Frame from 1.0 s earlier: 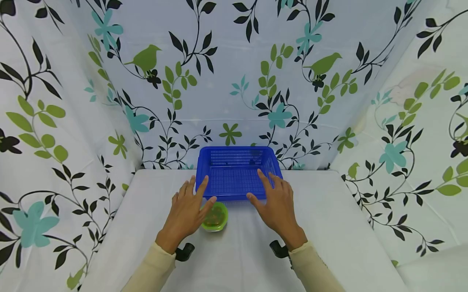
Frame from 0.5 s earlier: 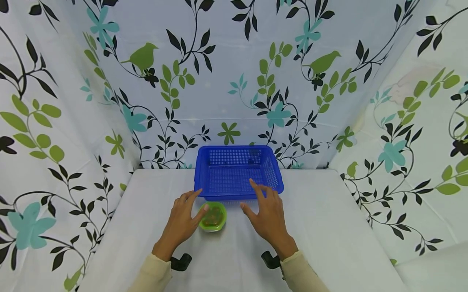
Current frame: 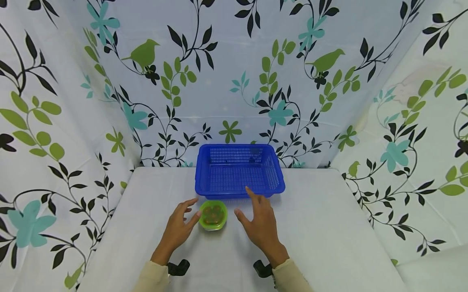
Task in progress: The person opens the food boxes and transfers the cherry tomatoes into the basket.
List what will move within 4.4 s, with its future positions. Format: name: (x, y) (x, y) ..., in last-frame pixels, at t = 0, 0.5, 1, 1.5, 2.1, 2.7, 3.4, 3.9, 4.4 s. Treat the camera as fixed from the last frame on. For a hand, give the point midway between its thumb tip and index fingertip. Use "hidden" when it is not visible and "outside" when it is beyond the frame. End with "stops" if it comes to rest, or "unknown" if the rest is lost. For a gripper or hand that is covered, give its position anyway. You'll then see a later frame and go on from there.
green plastic lid: (213, 214) (213, 214) (212, 214) (212, 213) (213, 213) (219, 212) (242, 210) (255, 212) (262, 214)
right hand: (237, 198) (230, 205) (219, 217) (215, 222) (215, 221) (223, 221) (246, 220) (259, 221) (266, 223)

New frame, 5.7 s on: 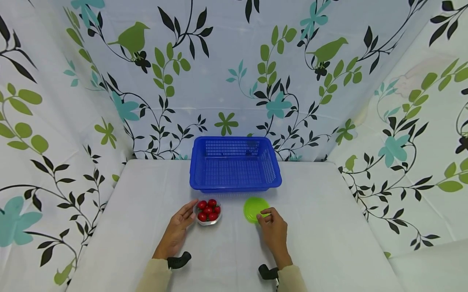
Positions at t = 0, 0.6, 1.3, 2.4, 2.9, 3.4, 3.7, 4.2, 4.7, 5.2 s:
red cherry tomato: (217, 210) (217, 210) (217, 210) hidden hidden hidden (215, 210) (216, 209) (215, 206) (217, 200)
right hand: (255, 214) (231, 205) (215, 203) (210, 207) (210, 207) (211, 207) (211, 205) (211, 203) (211, 199) (213, 193)

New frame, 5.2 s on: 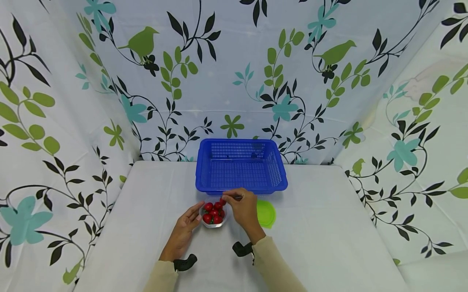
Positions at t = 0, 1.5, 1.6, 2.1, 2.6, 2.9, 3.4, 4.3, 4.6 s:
red cherry tomato: (222, 202) (230, 179) (230, 177) (229, 171) stops
right hand: (219, 195) (226, 173) (226, 171) (226, 165) (223, 163) (222, 162) (222, 164) stops

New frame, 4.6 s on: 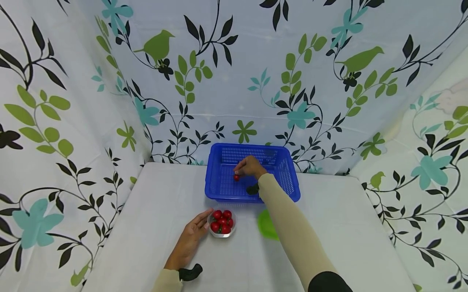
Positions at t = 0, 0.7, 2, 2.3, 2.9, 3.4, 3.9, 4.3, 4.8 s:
red cherry tomato: (237, 177) (238, 180) (227, 185) stops
right hand: (232, 173) (234, 175) (229, 161) (227, 165) (230, 188) (236, 200) (229, 209) (225, 214) (224, 216)

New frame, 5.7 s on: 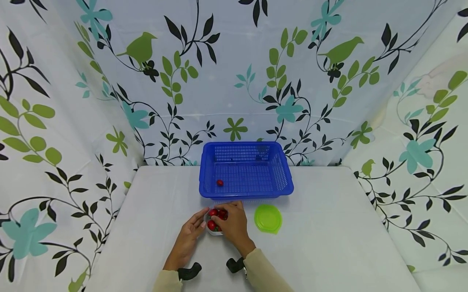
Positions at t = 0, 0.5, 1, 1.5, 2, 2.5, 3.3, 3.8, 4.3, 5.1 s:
red cherry tomato: (214, 213) (214, 213) (214, 213) (212, 216) (212, 216) (216, 213) (219, 211) (221, 206) (222, 198) (226, 184)
right hand: (210, 210) (209, 211) (207, 214) (206, 215) (207, 215) (210, 213) (213, 211) (216, 205) (218, 197) (221, 184)

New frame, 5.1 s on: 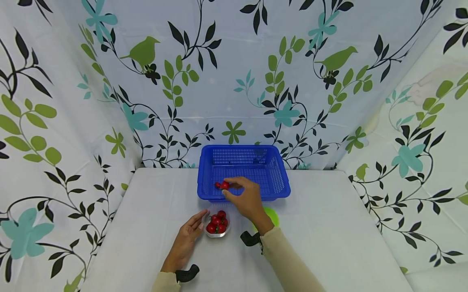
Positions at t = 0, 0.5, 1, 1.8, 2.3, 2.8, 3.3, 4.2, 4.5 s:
red cherry tomato: (224, 186) (227, 181) (230, 176) (232, 170) (230, 169) stops
right hand: (220, 186) (222, 180) (225, 176) (226, 170) stops

